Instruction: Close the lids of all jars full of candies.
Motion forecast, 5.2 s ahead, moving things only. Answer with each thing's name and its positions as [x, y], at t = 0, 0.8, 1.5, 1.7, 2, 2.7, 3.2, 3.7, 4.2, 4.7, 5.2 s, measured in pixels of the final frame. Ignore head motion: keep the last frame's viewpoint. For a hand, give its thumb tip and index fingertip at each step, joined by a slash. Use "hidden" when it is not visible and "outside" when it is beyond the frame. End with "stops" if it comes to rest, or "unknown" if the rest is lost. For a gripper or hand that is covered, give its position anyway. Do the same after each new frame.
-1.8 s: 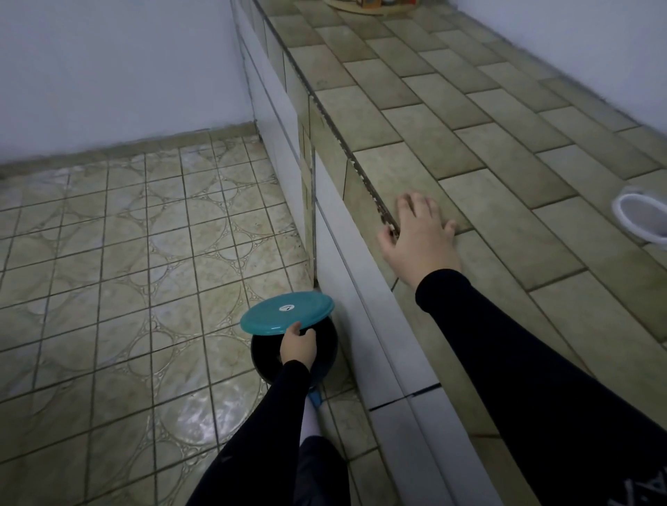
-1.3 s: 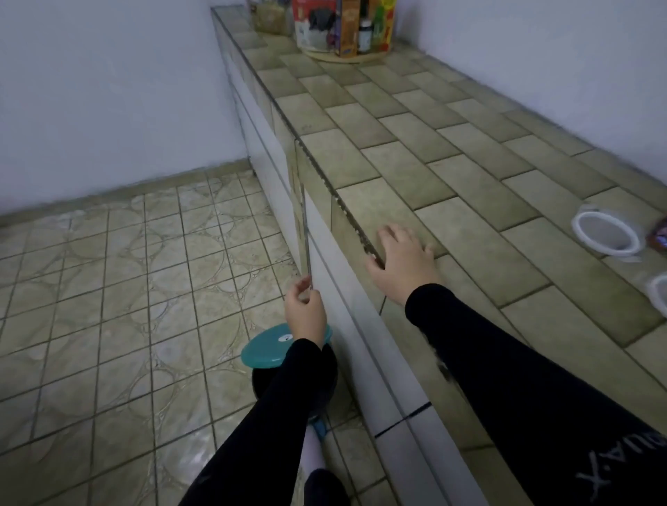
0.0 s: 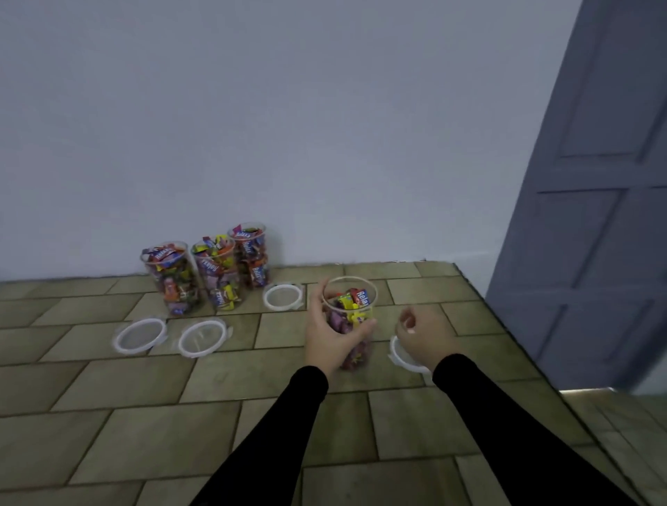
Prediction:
clear round lid with white rim: [412, 353] [410, 317] [348, 290] [348, 289] [348, 291] [347, 294] [348, 293] [348, 290] [345, 289] [347, 290] [357, 292]
left hand: [376, 326]/[335, 281] [376, 328]/[341, 284] [374, 326]/[344, 289] [373, 326]/[343, 290] [372, 329]/[342, 293] [370, 330]/[345, 297] [372, 332]/[346, 301] [369, 332]/[344, 301] [362, 334]/[343, 292] [361, 338]/[344, 301] [239, 331]/[241, 327]
right hand: [396, 326]/[399, 326] [402, 302]/[407, 311] [364, 261]/[353, 264] [363, 265]/[351, 264] [360, 260]/[356, 263] [328, 285]/[331, 276] [352, 280]/[358, 283] [377, 282]/[360, 280] [335, 307]/[333, 288] [334, 302]/[337, 291] [247, 286]/[247, 277]

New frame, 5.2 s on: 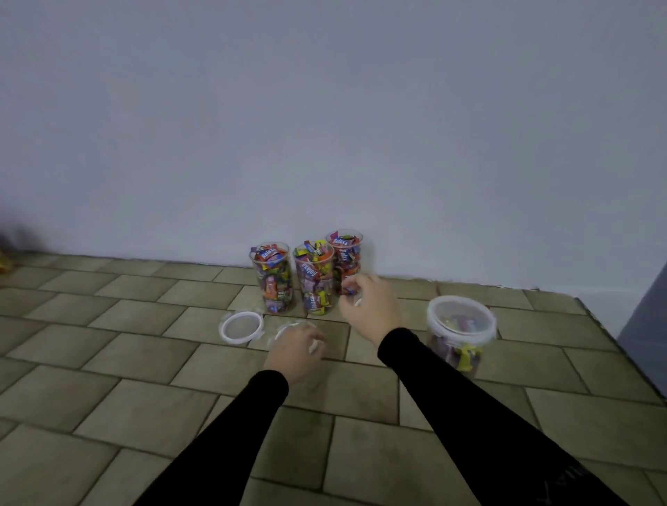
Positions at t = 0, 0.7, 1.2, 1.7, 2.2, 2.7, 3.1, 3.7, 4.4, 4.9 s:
clear jar of candies with yellow wrappers on top: [316, 278] [308, 276] [324, 297] [328, 315] [328, 316] [330, 319] [330, 317] [331, 316] [341, 311] [347, 302]
clear round lid with white rim: [297, 336] [287, 337] [293, 293] [328, 281] [330, 283] [331, 285] [330, 279] [331, 283] [342, 279] [348, 281]
left hand: [325, 340]/[326, 335] [291, 356]/[289, 351] [277, 267]/[287, 277] [335, 262]/[325, 270] [336, 264]/[320, 258] [340, 264]/[355, 273] [352, 288]/[346, 271] [295, 291]/[327, 282] [310, 289]/[333, 273] [255, 324]/[265, 316]
right hand: [341, 297]/[340, 288] [293, 277]/[328, 255] [305, 303]/[336, 278] [309, 317]/[330, 286] [315, 319]/[328, 284] [313, 320]/[332, 285] [311, 318]/[331, 286] [318, 322]/[335, 287] [328, 318]/[345, 311] [267, 310]/[282, 315]

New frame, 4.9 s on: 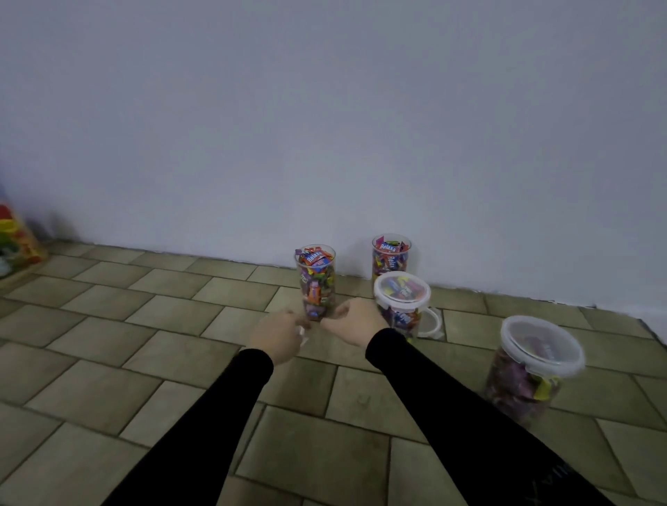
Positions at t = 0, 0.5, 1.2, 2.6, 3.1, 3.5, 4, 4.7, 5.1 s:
clear jar of candies with blue and orange wrappers: [317, 282] [307, 277] [310, 310] [318, 322] [316, 320] [316, 319] [300, 305] stops
clear round lid with white rim: [289, 332] [272, 328] [295, 270] [316, 284] [313, 287] [313, 286] [303, 282] stops
clear round lid with white rim: [423, 321] [423, 321] [423, 321] [423, 321] [423, 321] [423, 321] [423, 321] [423, 321] [424, 292]
left hand: [301, 331]/[310, 323] [265, 336]/[275, 332] [297, 249]/[304, 244] [342, 282]/[329, 274] [320, 312]/[330, 283] [298, 306]/[318, 281] [330, 265]/[341, 249] [399, 262]/[364, 233] [398, 264]/[370, 238]
right hand: [319, 319]/[332, 325] [294, 284]/[323, 259] [287, 313]/[313, 286] [298, 324]/[326, 292] [293, 328]/[320, 295] [296, 327]/[321, 291] [374, 253]/[370, 245] [434, 300]/[436, 301] [438, 284]/[440, 284]

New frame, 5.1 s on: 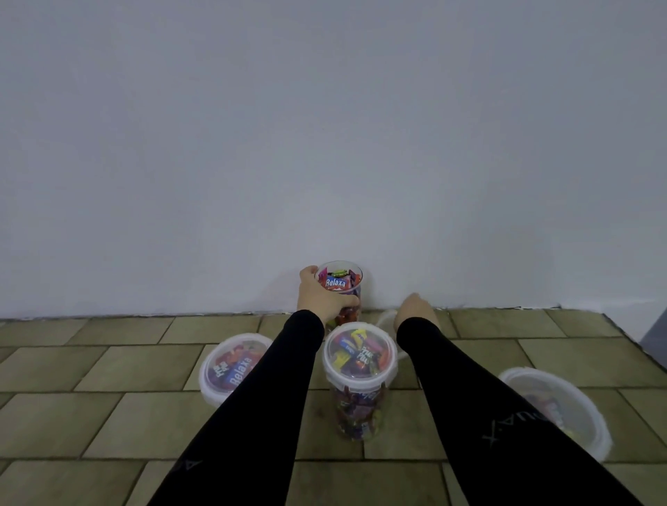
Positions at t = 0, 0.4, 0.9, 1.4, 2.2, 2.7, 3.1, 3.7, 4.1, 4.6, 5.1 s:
clear round lid with white rim: [395, 332] [374, 254] [340, 279] [337, 279] [337, 276] [336, 275] [335, 276] [335, 277] [335, 277] [338, 273] [332, 275]
left hand: [359, 301]/[320, 269] [359, 304]/[330, 283] [354, 299]/[325, 282] [354, 301]/[325, 280] [353, 303]/[326, 285] [352, 302]/[326, 285] [354, 303]/[326, 285] [355, 308]/[326, 288] [355, 309]/[326, 287] [355, 311]/[327, 284] [354, 314]/[327, 289]
right hand: [409, 314]/[411, 312] [388, 243]/[388, 234] [350, 289]/[340, 276] [343, 287]/[338, 277] [337, 296]/[336, 297] [341, 293]/[335, 290] [328, 286]/[328, 273] [326, 294]/[338, 288] [378, 281]/[336, 276] [365, 287]/[355, 282] [302, 288]/[310, 277]

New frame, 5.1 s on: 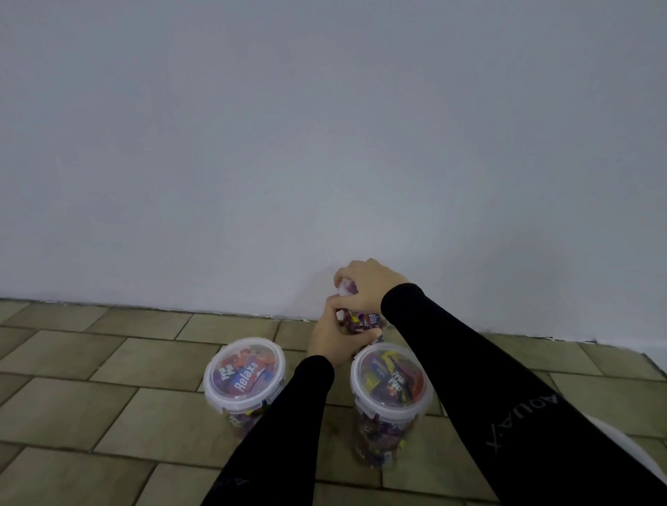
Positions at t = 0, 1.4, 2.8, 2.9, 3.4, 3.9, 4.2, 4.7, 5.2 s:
clear jar of mostly purple candies: [535, 502] [535, 502] [535, 502] [535, 502] [535, 502] [535, 467] [537, 458] [527, 411] [527, 357]
clear jar of candies with yellow wrappers on top: [385, 412] [417, 360] [412, 316] stops
clear jar of candies with blue and orange wrappers: [247, 394] [247, 394] [247, 394] [247, 394] [247, 394] [313, 426] [404, 430] [466, 415] [478, 355]
clear round lid with white rim: [625, 449] [625, 449] [625, 449] [625, 449] [625, 449] [617, 478] [614, 465] [592, 402] [576, 331]
clear round lid with white rim: [391, 379] [428, 322] [418, 281] [420, 280] [420, 286] stops
clear round lid with white rim: [245, 373] [245, 373] [245, 373] [245, 373] [245, 373] [316, 403] [424, 413] [493, 391] [500, 326]
left hand: [379, 331]/[352, 302] [344, 328]/[367, 297] [357, 308]/[376, 273] [362, 306]/[378, 272] [303, 385]/[286, 325] [340, 426]/[340, 369] [426, 493]/[437, 436] [490, 409]/[503, 363] [495, 341]/[506, 306]
right hand: [329, 299]/[337, 288] [411, 347]/[413, 314] [410, 298]/[414, 276] [408, 300]/[414, 276] [431, 377]/[437, 360] [556, 475]/[559, 419] [571, 468]/[553, 396] [555, 442]/[542, 355] [560, 338]/[537, 297]

